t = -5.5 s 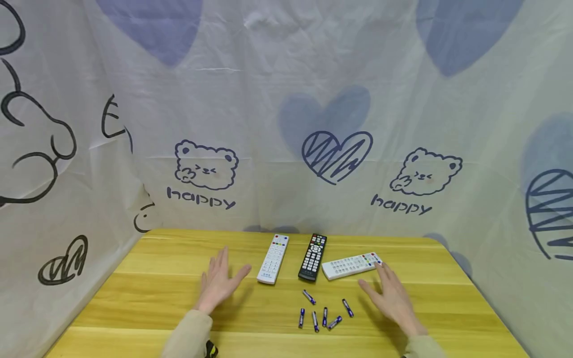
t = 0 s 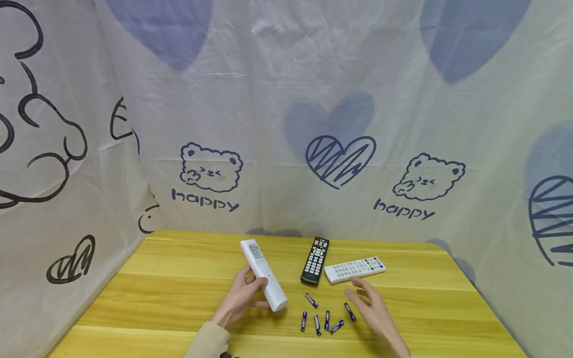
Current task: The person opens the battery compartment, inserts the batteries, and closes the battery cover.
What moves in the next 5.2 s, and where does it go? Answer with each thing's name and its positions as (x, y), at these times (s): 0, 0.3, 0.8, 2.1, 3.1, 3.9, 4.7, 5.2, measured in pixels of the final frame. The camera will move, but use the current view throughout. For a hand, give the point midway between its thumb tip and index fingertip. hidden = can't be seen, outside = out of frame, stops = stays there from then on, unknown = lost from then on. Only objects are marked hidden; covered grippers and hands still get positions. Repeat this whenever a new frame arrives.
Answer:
long white remote control: (263, 274) (266, 279) (271, 284) (281, 287) (281, 285) (282, 286) stops
white battery cover: (275, 293) (277, 299) (281, 304) (291, 308) (291, 307) (292, 308) (294, 309) (295, 302)
left hand: (261, 267) (263, 269) (266, 272) (272, 271) (274, 268) stops
right hand: (344, 278) (338, 280) (324, 284) (297, 285) (285, 287) stops

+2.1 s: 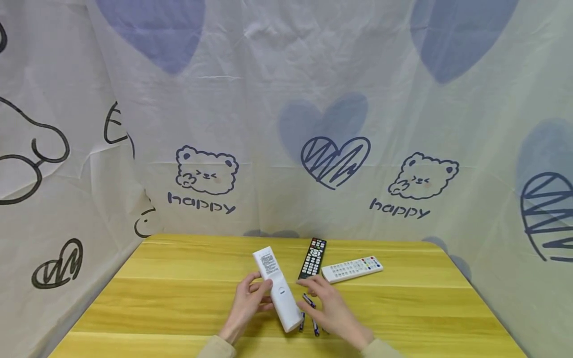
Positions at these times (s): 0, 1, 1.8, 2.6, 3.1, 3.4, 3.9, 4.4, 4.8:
white battery cover: (288, 309) (289, 308) (290, 309) (291, 310) (293, 303) (292, 301) (293, 300) (302, 297) (320, 296)
right hand: (294, 286) (282, 289) (283, 290) (284, 292) (285, 292) (285, 293) (287, 291) (297, 285) (313, 283)

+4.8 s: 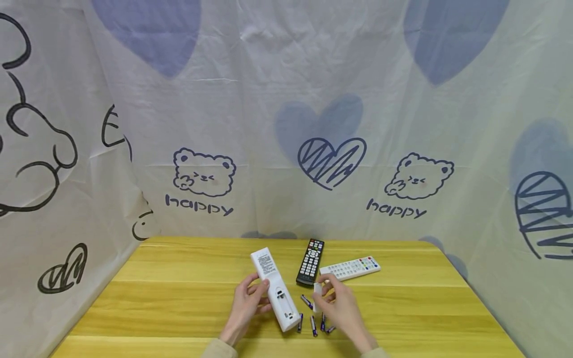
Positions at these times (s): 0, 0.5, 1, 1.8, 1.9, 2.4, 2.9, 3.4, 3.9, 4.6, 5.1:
white battery cover: (318, 296) (334, 294) (346, 296) (367, 304) (368, 304) stops
right hand: (311, 283) (326, 281) (338, 284) (359, 290) (360, 290) (361, 292) (361, 293) (342, 292) (332, 299) stops

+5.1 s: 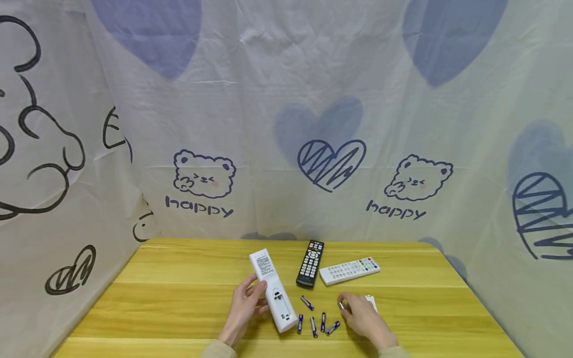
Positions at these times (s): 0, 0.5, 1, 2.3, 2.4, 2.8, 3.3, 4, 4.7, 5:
blue and silver battery: (343, 307) (334, 299) (319, 298) (294, 305) (294, 306) (290, 304) stops
right hand: (335, 301) (327, 291) (317, 294) (294, 301) stops

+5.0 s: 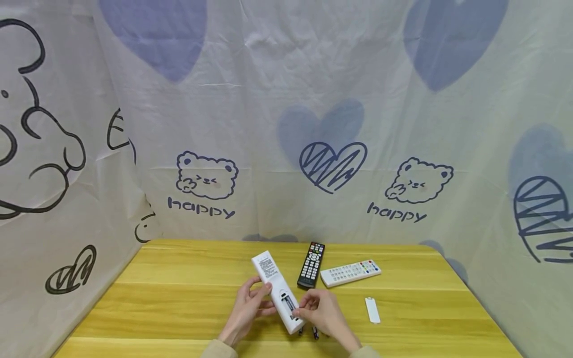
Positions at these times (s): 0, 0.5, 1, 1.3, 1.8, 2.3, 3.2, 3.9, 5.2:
blue and silver battery: (334, 330) (334, 330) (334, 330) (334, 330) (334, 330) (334, 330) (336, 326) hidden (318, 289)
right hand: (295, 304) (295, 299) (306, 292) (312, 293) (325, 306) (328, 320) (328, 321) (326, 300) (308, 284)

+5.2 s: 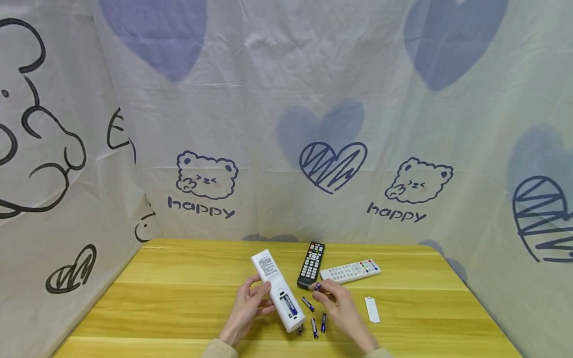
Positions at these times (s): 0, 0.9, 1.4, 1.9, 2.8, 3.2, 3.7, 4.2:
blue and silver battery: (318, 288) (293, 296) (288, 300) (286, 301) (286, 302) (286, 304) hidden hidden
right hand: (308, 284) (289, 289) (284, 293) (282, 297) stops

